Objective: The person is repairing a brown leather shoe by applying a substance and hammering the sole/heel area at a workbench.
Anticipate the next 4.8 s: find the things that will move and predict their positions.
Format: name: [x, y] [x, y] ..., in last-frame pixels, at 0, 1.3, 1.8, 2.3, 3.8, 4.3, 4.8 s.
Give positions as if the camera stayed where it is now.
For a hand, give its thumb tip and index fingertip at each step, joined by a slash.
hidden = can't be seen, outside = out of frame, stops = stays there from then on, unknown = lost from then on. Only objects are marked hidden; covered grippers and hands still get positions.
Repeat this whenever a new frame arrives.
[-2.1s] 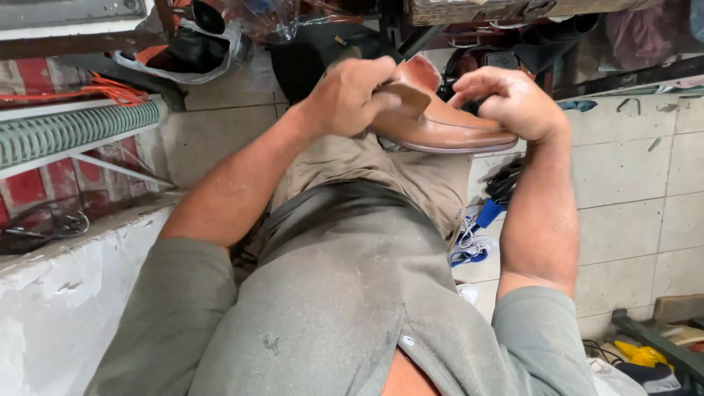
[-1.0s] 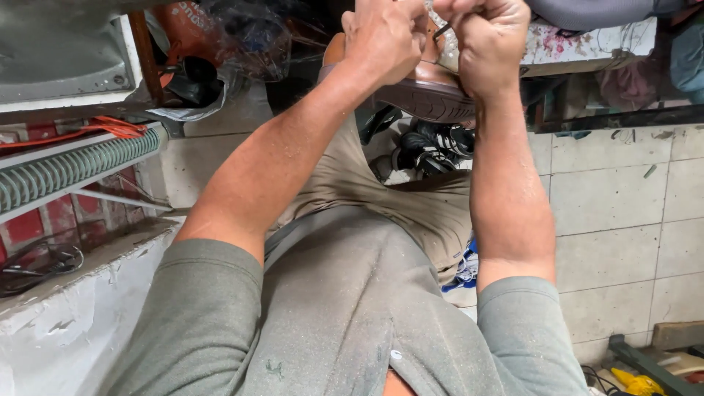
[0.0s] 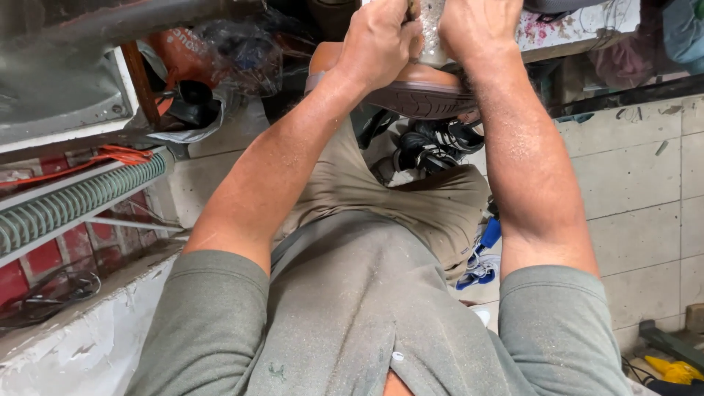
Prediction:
purple-handled hammer: hidden [463, 65] [464, 65] [516, 61] [640, 37] [461, 64] [460, 63]
off-white punching block: [432, 33] [439, 47] stops
right hand: [462, 13]/[457, 6] [471, 91]/[472, 64] [473, 92]/[472, 65] [519, 90]/[533, 51] [549, 76]/[556, 70] [465, 87]/[465, 61] [456, 90]/[461, 62]

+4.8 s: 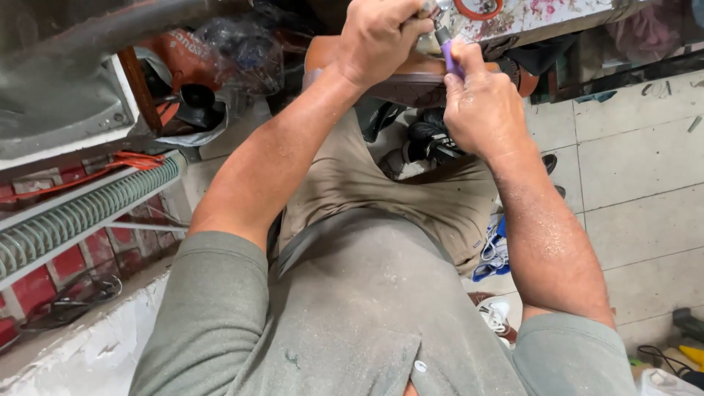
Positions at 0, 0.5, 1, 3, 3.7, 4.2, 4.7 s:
purple-handled hammer: [449, 51] [450, 51] [451, 45] [435, 36] [439, 42] [440, 33] [453, 27]
left hand: [426, 16]/[409, 26] outside outside/[374, 25] outside/[403, 8] [372, 20]/[373, 31] unknown
right hand: [448, 79]/[452, 49] [452, 78]/[453, 51] [456, 75]/[456, 45] [440, 67]/[442, 38] [441, 66]/[447, 38] [444, 63]/[446, 38] [459, 48]/[456, 15]

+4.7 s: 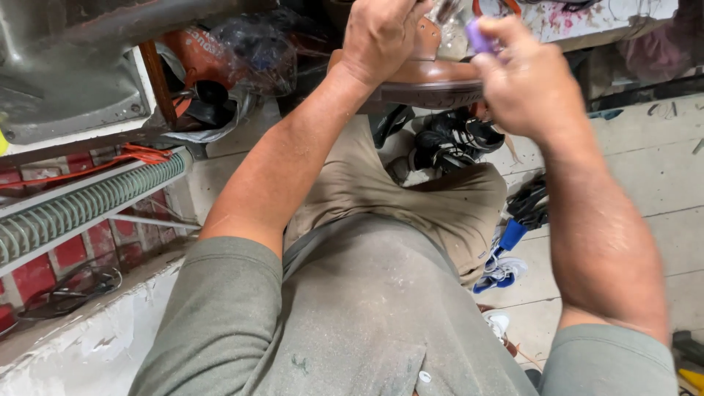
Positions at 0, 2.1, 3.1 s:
brown leather shoe: [418, 75] [409, 73] [371, 142]
purple-handled hammer: [477, 35] [459, 52] hidden
left hand: outside/[418, 0] [397, 21]/[371, 30] [342, 165]/[304, 174]
right hand: [482, 55]/[481, 24] [460, 80]/[464, 48] unknown

